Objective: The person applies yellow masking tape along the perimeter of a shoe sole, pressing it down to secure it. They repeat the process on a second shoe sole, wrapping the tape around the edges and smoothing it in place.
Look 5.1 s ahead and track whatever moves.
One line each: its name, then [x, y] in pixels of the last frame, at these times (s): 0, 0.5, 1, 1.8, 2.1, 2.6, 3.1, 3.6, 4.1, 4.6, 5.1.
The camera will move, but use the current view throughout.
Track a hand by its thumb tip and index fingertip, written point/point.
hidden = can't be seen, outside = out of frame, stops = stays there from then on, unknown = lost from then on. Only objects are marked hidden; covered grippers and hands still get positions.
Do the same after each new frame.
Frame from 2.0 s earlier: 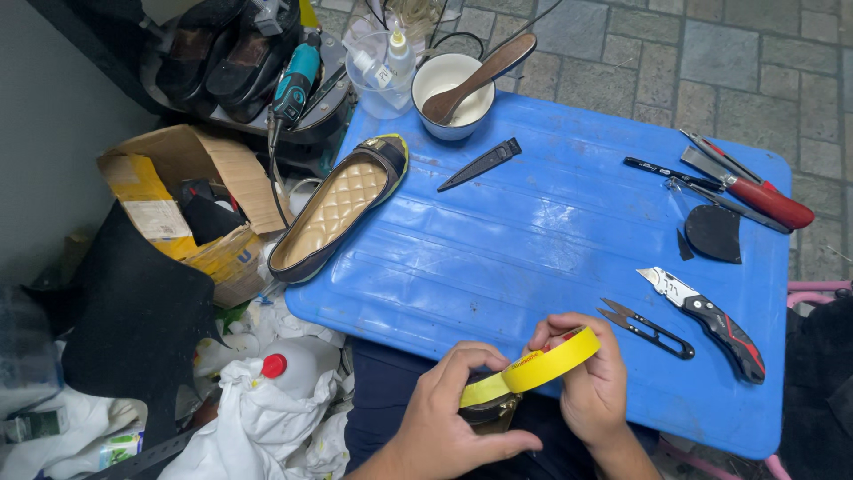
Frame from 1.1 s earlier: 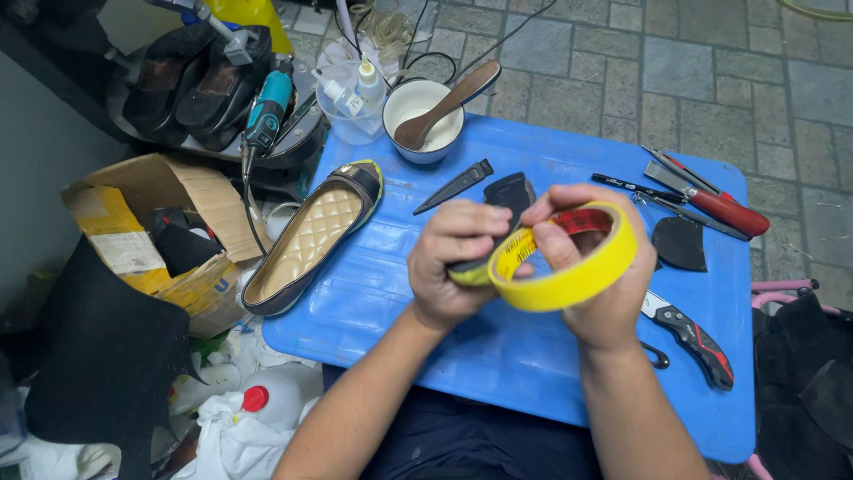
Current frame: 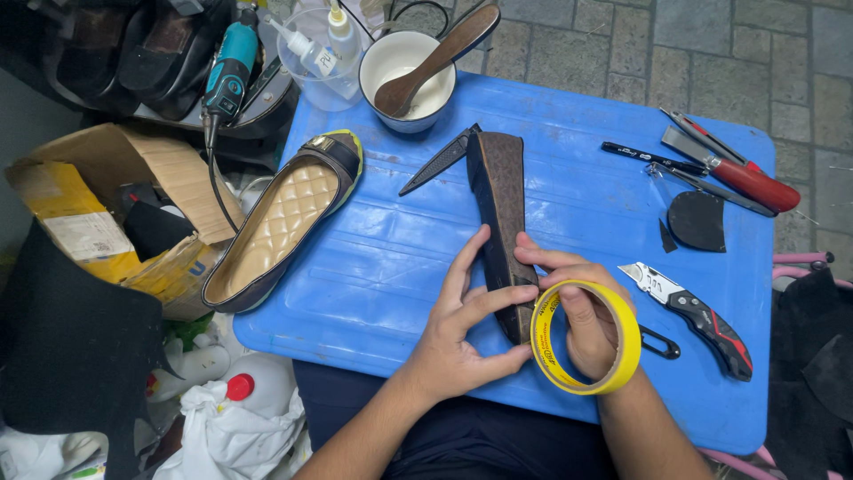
yellow masking tape roll: [585, 337] [597, 339] [589, 345] [571, 355] [574, 352] [577, 346] [579, 344] [561, 350] [555, 352] [555, 344] [545, 341]
left hand: [529, 352]/[531, 292] [530, 354]/[545, 292] [540, 347]/[538, 265] [540, 356]/[530, 284] [528, 348]/[532, 286] [517, 347]/[522, 287] [511, 345]/[524, 295] [494, 348]/[507, 298] [501, 345]/[506, 300] [496, 341]/[502, 307] [495, 330]/[493, 305]
right hand: [570, 283]/[545, 279] [594, 283]/[569, 277] [592, 294]/[573, 280] [588, 307]/[577, 288] [592, 304]/[583, 283] [594, 298]/[585, 278] [599, 300]/[601, 282] [561, 300]/[551, 288] [561, 300]/[558, 290] [562, 294]/[561, 283] [555, 292]/[553, 282]

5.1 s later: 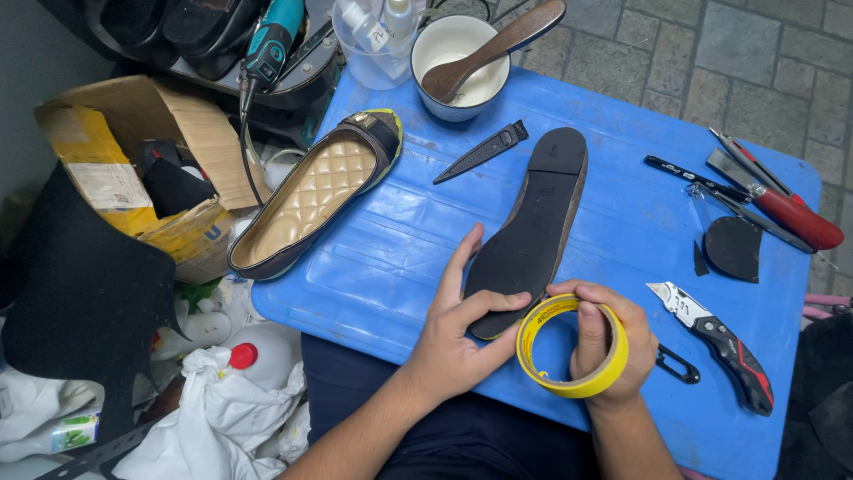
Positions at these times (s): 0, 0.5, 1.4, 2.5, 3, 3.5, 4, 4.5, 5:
yellow masking tape roll: [572, 345] [585, 337] [582, 333] [539, 324] [537, 321] [541, 319] [557, 320] [552, 302] [520, 294]
dark flat shoe with black sole: [536, 233] [535, 232] [534, 235] [518, 246] [520, 246] [516, 241] [515, 243] [518, 241] [534, 213]
left hand: [522, 329]/[523, 303] [520, 338]/[523, 306] [515, 334]/[516, 304] [444, 322]/[486, 289] [451, 328]/[485, 292] [453, 319]/[484, 285] [455, 319]/[483, 284] [454, 313]/[489, 283] [458, 279]/[495, 249]
right hand: [588, 297]/[586, 287] [601, 295]/[598, 282] [603, 289]/[601, 276] [565, 314]/[564, 302] [558, 314]/[553, 298] [564, 313]/[560, 301] [579, 307]/[585, 296] [569, 296]/[573, 279] [583, 324]/[567, 302]

